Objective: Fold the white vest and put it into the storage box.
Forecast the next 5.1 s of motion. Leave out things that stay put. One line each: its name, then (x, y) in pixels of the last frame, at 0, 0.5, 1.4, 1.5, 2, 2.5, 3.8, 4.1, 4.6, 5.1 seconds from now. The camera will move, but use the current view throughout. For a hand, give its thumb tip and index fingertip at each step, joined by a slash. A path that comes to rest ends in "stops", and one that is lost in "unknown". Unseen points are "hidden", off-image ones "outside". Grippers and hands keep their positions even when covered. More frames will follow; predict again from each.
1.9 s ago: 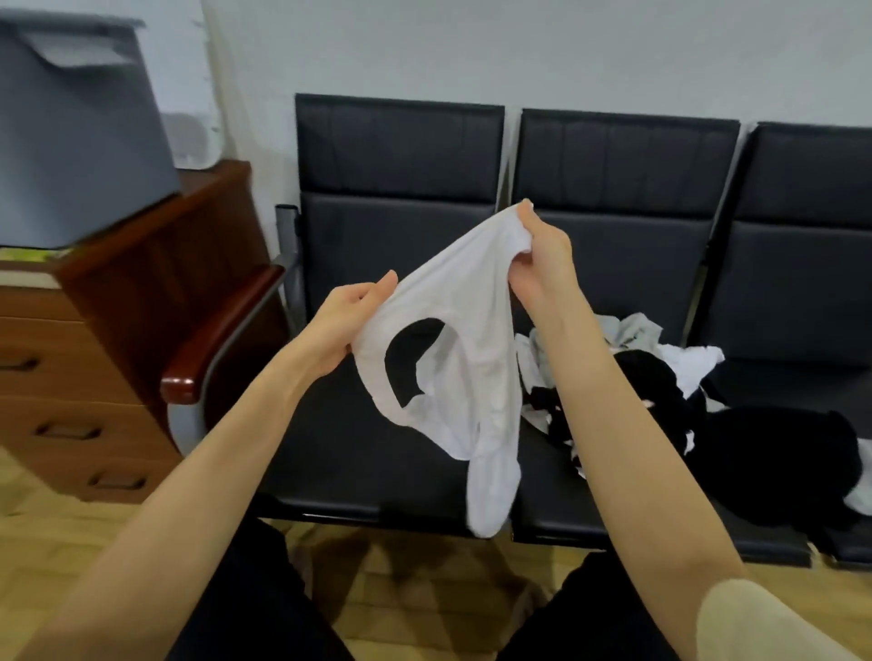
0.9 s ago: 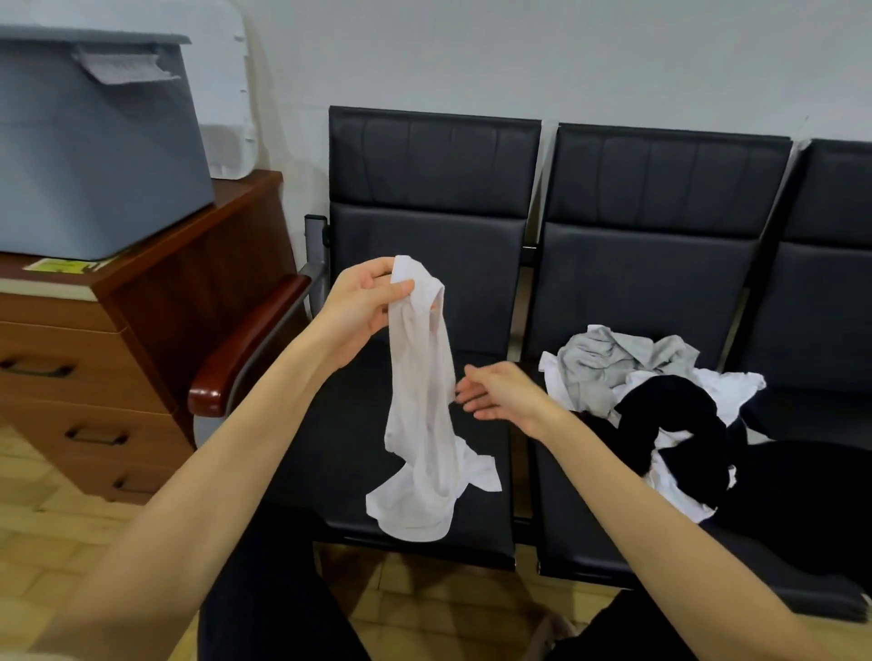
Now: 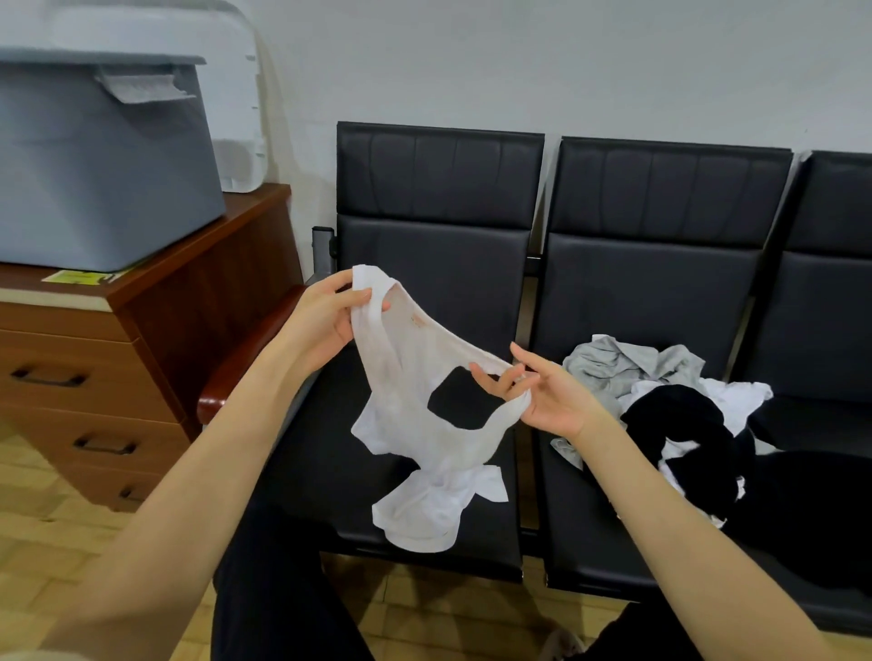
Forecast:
white vest: (433, 433) (436, 404) (446, 396) (444, 392) (414, 392) (418, 405) (421, 448) (412, 470) (412, 469) (408, 461)
left hand: (373, 294)/(380, 273) (353, 271)/(351, 242) (331, 187)/(332, 172) (320, 154)/(324, 153) outside/(299, 3) (377, 230)/(372, 235) (395, 327)/(391, 324) (354, 384)/(356, 382) (352, 406)/(351, 409) (322, 382)/(319, 384)
right hand: (507, 351)/(477, 352) (530, 286)/(533, 258) (583, 165)/(586, 174) (588, 135)/(597, 152) (544, 52)/(554, 55) (496, 253)/(496, 260) (480, 346)/(487, 340) (492, 403)/(491, 403) (485, 431)/(494, 430) (512, 394)/(516, 395)

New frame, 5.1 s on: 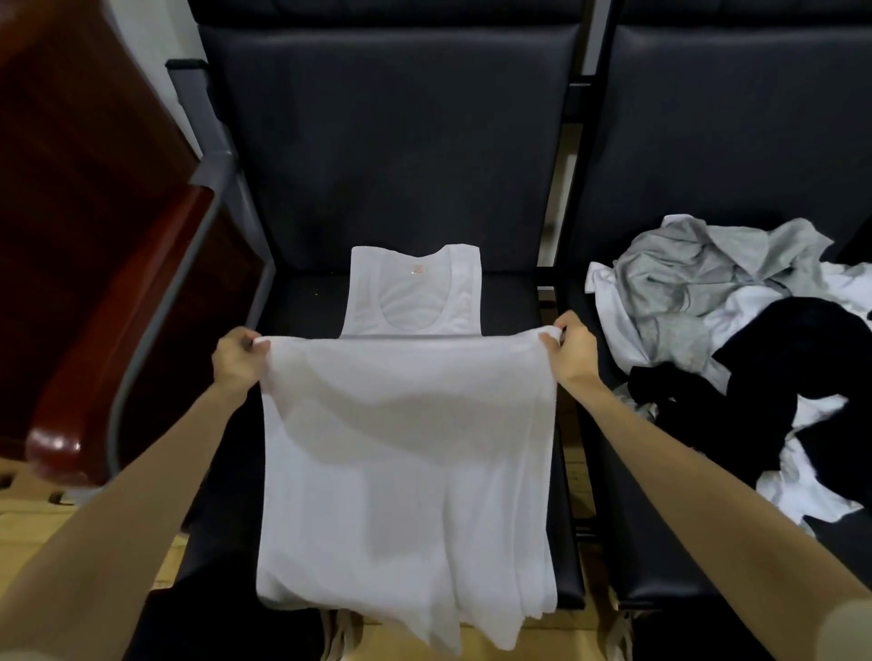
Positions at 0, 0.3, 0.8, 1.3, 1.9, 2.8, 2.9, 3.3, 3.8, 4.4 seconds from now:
white vest: (409, 443) (410, 443) (412, 454) (407, 463) (411, 457) (408, 450) (411, 449) (413, 447) (414, 434) (415, 408)
left hand: (263, 344)/(261, 346) (283, 354)/(262, 348) (285, 507)/(262, 505) (240, 546)/(233, 549) (223, 541)/(215, 545) (269, 422)/(251, 421) (263, 424)/(238, 422) (299, 355)/(284, 332) (281, 313)/(286, 312) (348, 271)/(350, 265)
right hand: (549, 333)/(556, 336) (526, 350)/(542, 336) (549, 557)/(554, 554) (555, 561)/(558, 554) (604, 560)/(616, 523) (548, 399)/(556, 405) (558, 402)/(562, 404) (518, 353)/(537, 335) (528, 315)/(535, 305) (478, 256)/(470, 250)

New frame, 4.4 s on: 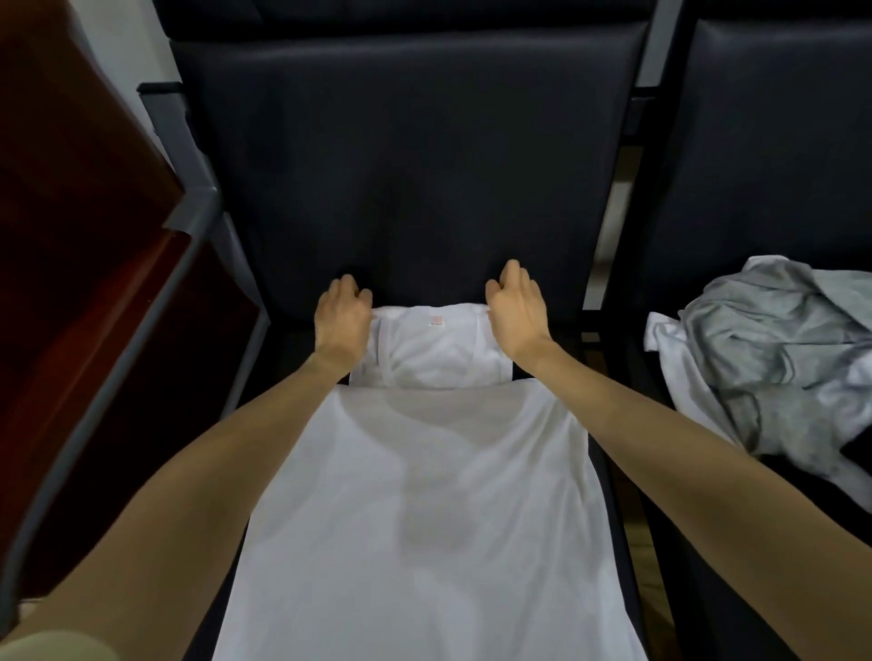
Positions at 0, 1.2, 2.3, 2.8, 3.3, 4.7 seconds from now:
white vest: (433, 497) (445, 627) (439, 628) (441, 653) outside (421, 472)
left hand: (353, 323)/(356, 317) (335, 599)/(352, 600) outside outside outside (448, 552)/(450, 518)
right hand: (510, 306)/(500, 299) (537, 541)/(527, 543) outside outside outside (583, 404)/(575, 381)

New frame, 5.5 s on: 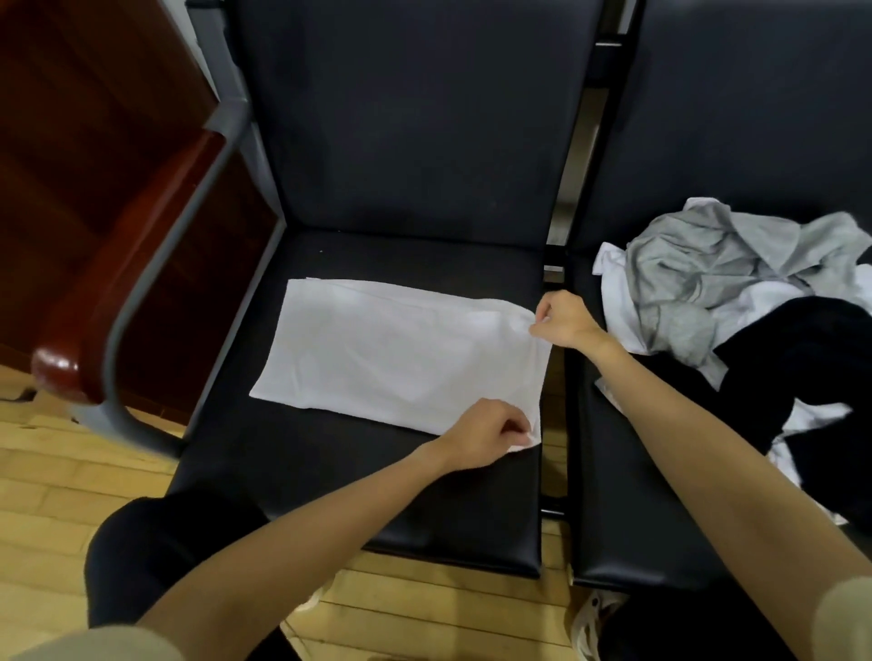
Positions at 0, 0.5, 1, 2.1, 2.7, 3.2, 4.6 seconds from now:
white vest: (406, 357) (417, 427) (389, 400) (371, 418) (361, 457) (355, 439) outside
left hand: (527, 432)/(525, 432) (434, 571)/(440, 564) (347, 439)/(348, 437) (362, 507)/(355, 498) (271, 437)/(269, 435) (274, 421)/(270, 427) unknown
right hand: (538, 328)/(542, 327) (563, 461)/(545, 452) (464, 380)/(481, 364) (486, 464)/(464, 433) (430, 391)/(439, 411) (417, 381)/(430, 377) outside

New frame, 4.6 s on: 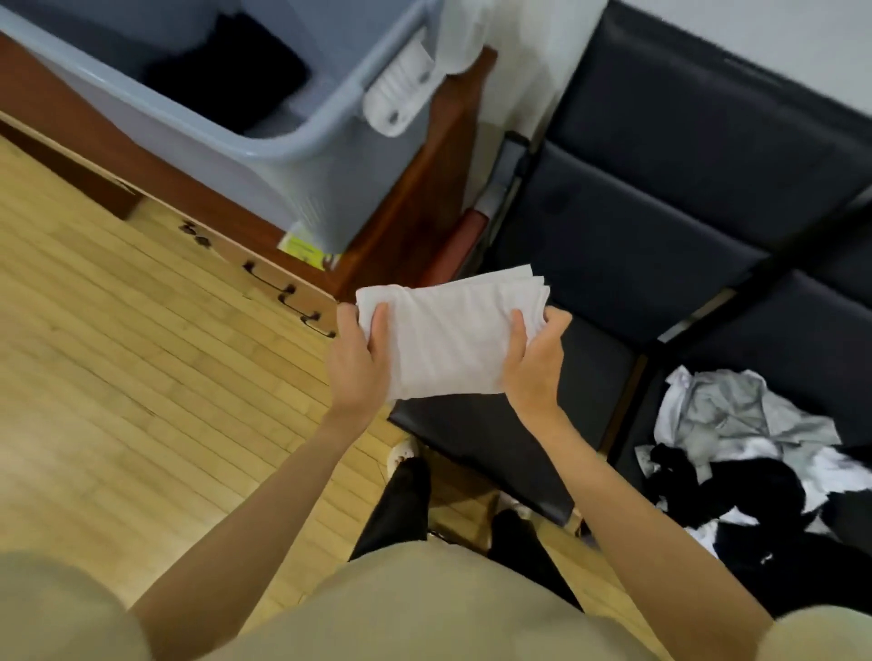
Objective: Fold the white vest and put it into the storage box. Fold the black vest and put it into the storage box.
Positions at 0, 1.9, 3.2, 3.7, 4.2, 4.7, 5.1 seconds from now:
white vest: (450, 337) (203, 32) (249, 31) hidden hidden hidden hidden
left hand: (383, 307)/(373, 321) (130, 17)/(99, 14) (544, 283)/(545, 220) (594, 391)/(609, 334) (713, 484)/(718, 439) (702, 518)/(695, 484) (699, 504)/(687, 493)
right hand: (517, 314)/(532, 318) outside (630, 320)/(672, 278) (696, 455)/(746, 436) (796, 535)/(822, 520) (747, 530)/(763, 516) (733, 530)/(754, 518)

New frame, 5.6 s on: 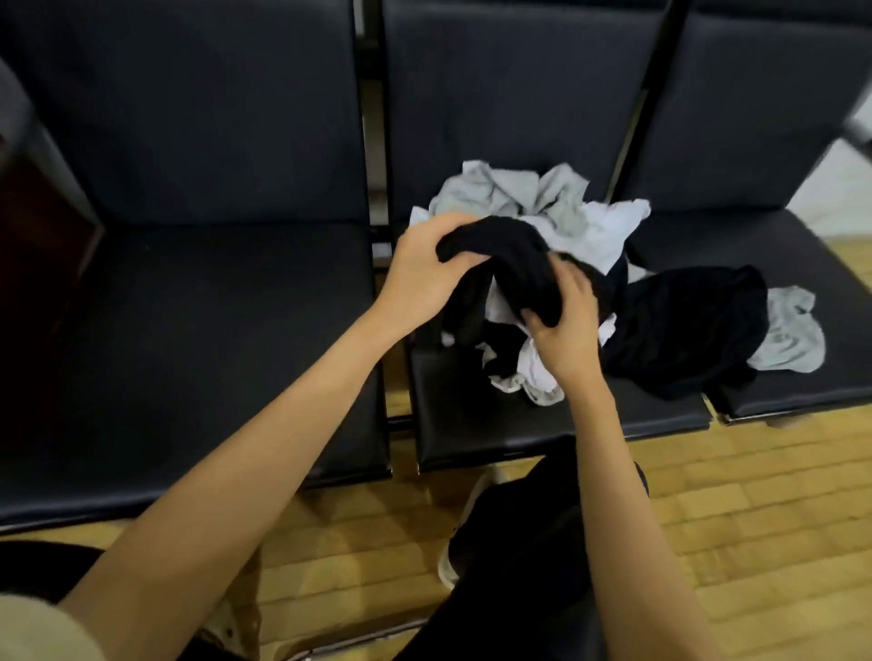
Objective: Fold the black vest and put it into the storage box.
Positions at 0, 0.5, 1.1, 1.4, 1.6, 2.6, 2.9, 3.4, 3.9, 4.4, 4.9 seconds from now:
black vest: (507, 266) (370, 241) (200, 354) (220, 369) (221, 374) (174, 376) (198, 368) (177, 334) (129, 364) (187, 357) (223, 342)
left hand: (483, 249)/(486, 230) (233, 146)/(232, 133) (15, 252)/(42, 276) (63, 345)/(72, 346) (35, 343)/(46, 358) (25, 336)/(50, 327) outside/(27, 298) outside/(37, 214) (49, 207)/(70, 204) (166, 331)/(207, 363) (59, 271)/(64, 222)
right hand: (527, 312)/(544, 259) (496, 121)/(470, 111) (299, 207)/(282, 207) (328, 240)/(328, 230) (324, 254)/(317, 250) (175, 282)/(205, 296) (249, 254)/(269, 275) (336, 322)/(306, 343) (72, 227)/(84, 215) (125, 207)/(129, 194) (268, 162)/(273, 159)

